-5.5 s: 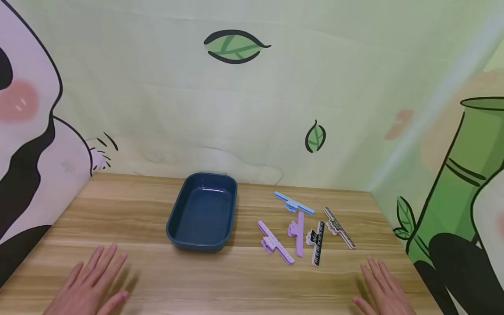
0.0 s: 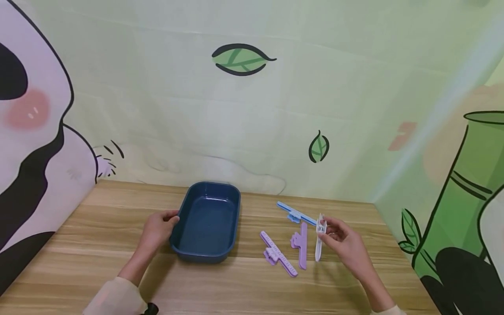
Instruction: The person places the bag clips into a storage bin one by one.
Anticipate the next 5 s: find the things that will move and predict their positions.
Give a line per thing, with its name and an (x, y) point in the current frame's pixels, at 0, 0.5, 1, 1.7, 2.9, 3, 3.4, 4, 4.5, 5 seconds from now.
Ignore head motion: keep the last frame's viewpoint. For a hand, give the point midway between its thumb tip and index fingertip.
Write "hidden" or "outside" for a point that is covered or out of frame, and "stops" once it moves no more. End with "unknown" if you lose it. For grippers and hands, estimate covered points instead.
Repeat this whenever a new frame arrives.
black and white bag clip: (320, 236) (311, 230) (292, 224) (260, 216) (207, 207) (203, 206) (194, 204) (192, 202) (192, 205) (192, 213)
right hand: (312, 220) (304, 214) (286, 209) (256, 203) (207, 194) (203, 193) (194, 190) (192, 189) (193, 192) (192, 200)

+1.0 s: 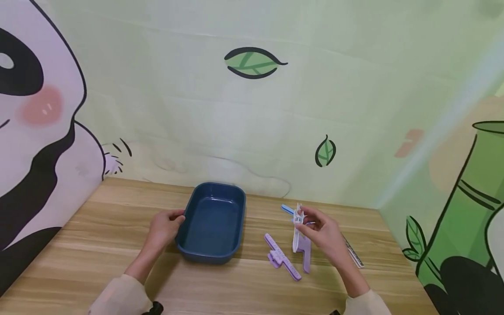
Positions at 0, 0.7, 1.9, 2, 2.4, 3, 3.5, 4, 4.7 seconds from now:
black and white bag clip: (298, 227) (266, 218) (213, 207) (210, 206) (201, 204) (199, 202) (199, 206) (198, 213) (198, 220)
right hand: (291, 212) (262, 205) (213, 194) (210, 193) (201, 190) (199, 189) (199, 192) (198, 200) (197, 205)

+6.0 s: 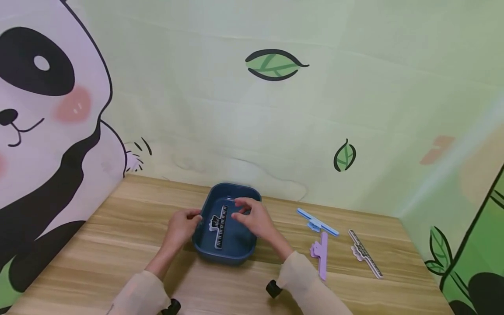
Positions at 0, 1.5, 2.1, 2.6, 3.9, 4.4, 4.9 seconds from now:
right hand: (233, 204) (290, 213) (311, 217) (321, 220) (316, 228) (311, 235) (309, 239)

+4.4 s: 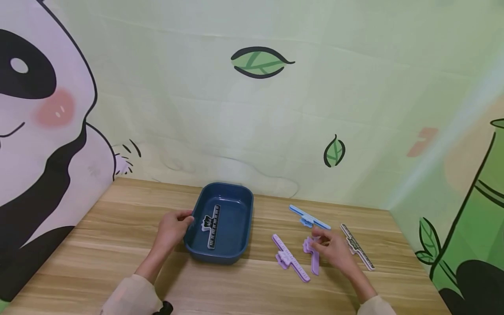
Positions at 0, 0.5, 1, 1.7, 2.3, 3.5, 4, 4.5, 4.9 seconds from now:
plain purple bag clip: (314, 249) (314, 249) (313, 249) (313, 249) (316, 239) (326, 226) (317, 224) (302, 221) (286, 218)
right hand: (304, 232) (301, 236) (301, 236) (302, 235) (309, 224) (317, 211) (309, 209) (295, 206) (280, 203)

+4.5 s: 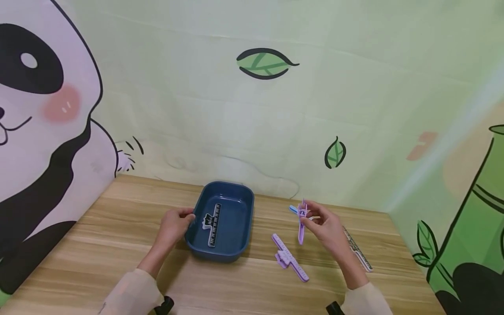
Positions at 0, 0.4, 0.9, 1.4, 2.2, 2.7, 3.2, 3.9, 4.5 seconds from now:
plain purple bag clip: (302, 220) (287, 217) (272, 215) (256, 213) (229, 211) (224, 208) (223, 207) (223, 215) (224, 221)
right hand: (295, 206) (281, 203) (267, 201) (252, 199) (227, 197) (222, 194) (222, 193) (222, 200) (223, 206)

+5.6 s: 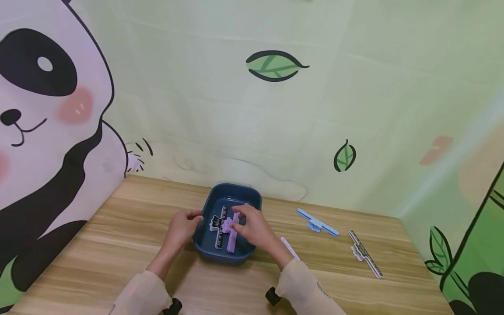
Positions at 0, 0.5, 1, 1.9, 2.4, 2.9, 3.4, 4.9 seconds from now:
right hand: (231, 212) (238, 211) (251, 211) (275, 215) (292, 217) (313, 220) (333, 224) (349, 237)

